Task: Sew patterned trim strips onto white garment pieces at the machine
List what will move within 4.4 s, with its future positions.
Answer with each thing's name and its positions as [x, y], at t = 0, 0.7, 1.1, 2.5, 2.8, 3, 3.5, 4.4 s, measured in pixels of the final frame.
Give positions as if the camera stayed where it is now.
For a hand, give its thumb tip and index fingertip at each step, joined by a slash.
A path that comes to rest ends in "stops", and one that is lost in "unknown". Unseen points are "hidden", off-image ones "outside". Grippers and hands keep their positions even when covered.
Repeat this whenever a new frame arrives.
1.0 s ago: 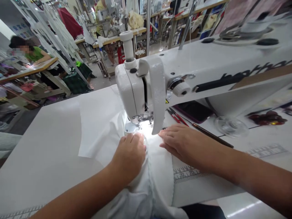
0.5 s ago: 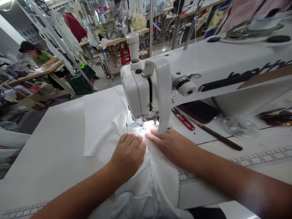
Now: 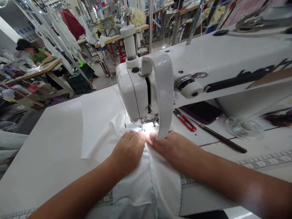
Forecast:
white garment with patterned trim: [130, 167] [132, 158] [131, 161] [131, 163] [132, 165] [131, 165] [129, 159] [131, 161]
left hand: [142, 143]/[147, 141] [140, 141]/[147, 137] [140, 141]/[146, 136] [141, 141]/[146, 134] [141, 146]/[148, 136] [138, 141]/[144, 136] [132, 137]/[137, 134] [134, 136]/[137, 131]
right hand: [160, 148]/[150, 144] [158, 145]/[155, 148] [159, 143]/[153, 144] [163, 140]/[155, 139] [164, 140]/[152, 140] [163, 141]/[149, 139] [165, 139]/[144, 133] [164, 143]/[147, 138]

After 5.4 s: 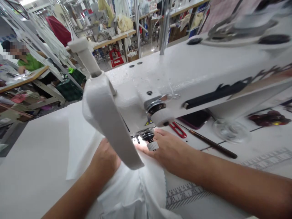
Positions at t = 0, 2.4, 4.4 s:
white garment with patterned trim: [119, 176] hidden outside
right hand: [154, 152]/[142, 151] outside unknown

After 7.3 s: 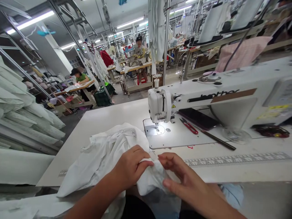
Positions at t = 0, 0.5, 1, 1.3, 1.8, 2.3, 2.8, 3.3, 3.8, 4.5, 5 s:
white garment with patterned trim: [112, 158] [113, 159] [109, 159] [101, 165] [95, 137] [112, 144] [119, 129] [119, 127] [123, 128] stops
left hand: [152, 161]/[151, 163] [158, 170]/[162, 174] [149, 179]/[153, 184] [140, 190]/[118, 162] [85, 130]/[92, 123] [137, 161]/[148, 154] unknown
right hand: [160, 173]/[158, 157] [162, 172]/[162, 170] [154, 180]/[141, 165] [126, 152]/[121, 154] [131, 110]/[129, 115] [159, 165]/[153, 162] [163, 149]/[158, 137] [167, 140]/[163, 131] [166, 144]/[159, 140] [162, 140]/[158, 131] [163, 141]/[159, 133]

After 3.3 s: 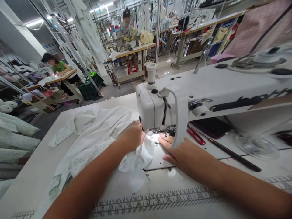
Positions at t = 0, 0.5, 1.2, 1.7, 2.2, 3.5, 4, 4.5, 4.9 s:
white garment with patterned trim: [98, 140] [101, 145] [100, 145] [102, 142] [102, 143] [100, 143] [101, 142] [101, 139] [100, 135]
left hand: [140, 133]/[142, 137] [150, 167]/[154, 167] [148, 146]/[151, 141] [148, 147]/[152, 143] [149, 147]/[152, 145] [151, 154]/[158, 152] [150, 152]/[156, 147] [147, 147]/[153, 143] [145, 145]/[147, 149]
right hand: [163, 156]/[158, 141] [163, 163]/[154, 157] [158, 156]/[151, 144] [159, 157]/[153, 146] [167, 150]/[157, 148] [168, 152]/[162, 155] [169, 149]/[160, 150] [173, 147]/[161, 149] [166, 143]/[169, 155]

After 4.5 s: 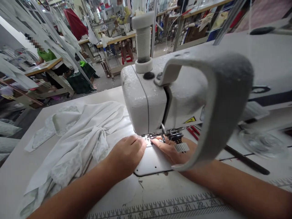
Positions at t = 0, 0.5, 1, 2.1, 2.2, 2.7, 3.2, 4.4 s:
white garment with patterned trim: [82, 143] [81, 138] [79, 138] [84, 153] [85, 153] [83, 153] [81, 184] outside
left hand: [139, 149]/[146, 143] [137, 146]/[140, 150] [138, 143]/[141, 145] [143, 152]/[149, 147] [143, 153]/[149, 148] [142, 147]/[147, 144] unknown
right hand: [169, 147]/[155, 150] [162, 143]/[165, 157] [167, 144]/[168, 155] [166, 168]/[149, 159] [164, 167]/[149, 160] [162, 161]/[148, 157] outside outside

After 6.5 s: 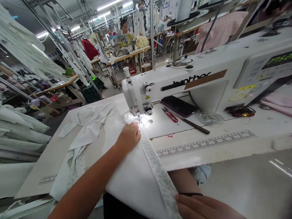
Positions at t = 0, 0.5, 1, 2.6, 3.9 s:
white garment with patterned trim: [114, 149] [116, 146] [114, 147] [113, 136] [113, 141]
left hand: [139, 131]/[140, 130] [136, 125]/[138, 124] [153, 149]/[145, 132] [142, 141]/[141, 133] [148, 179]/[149, 169]

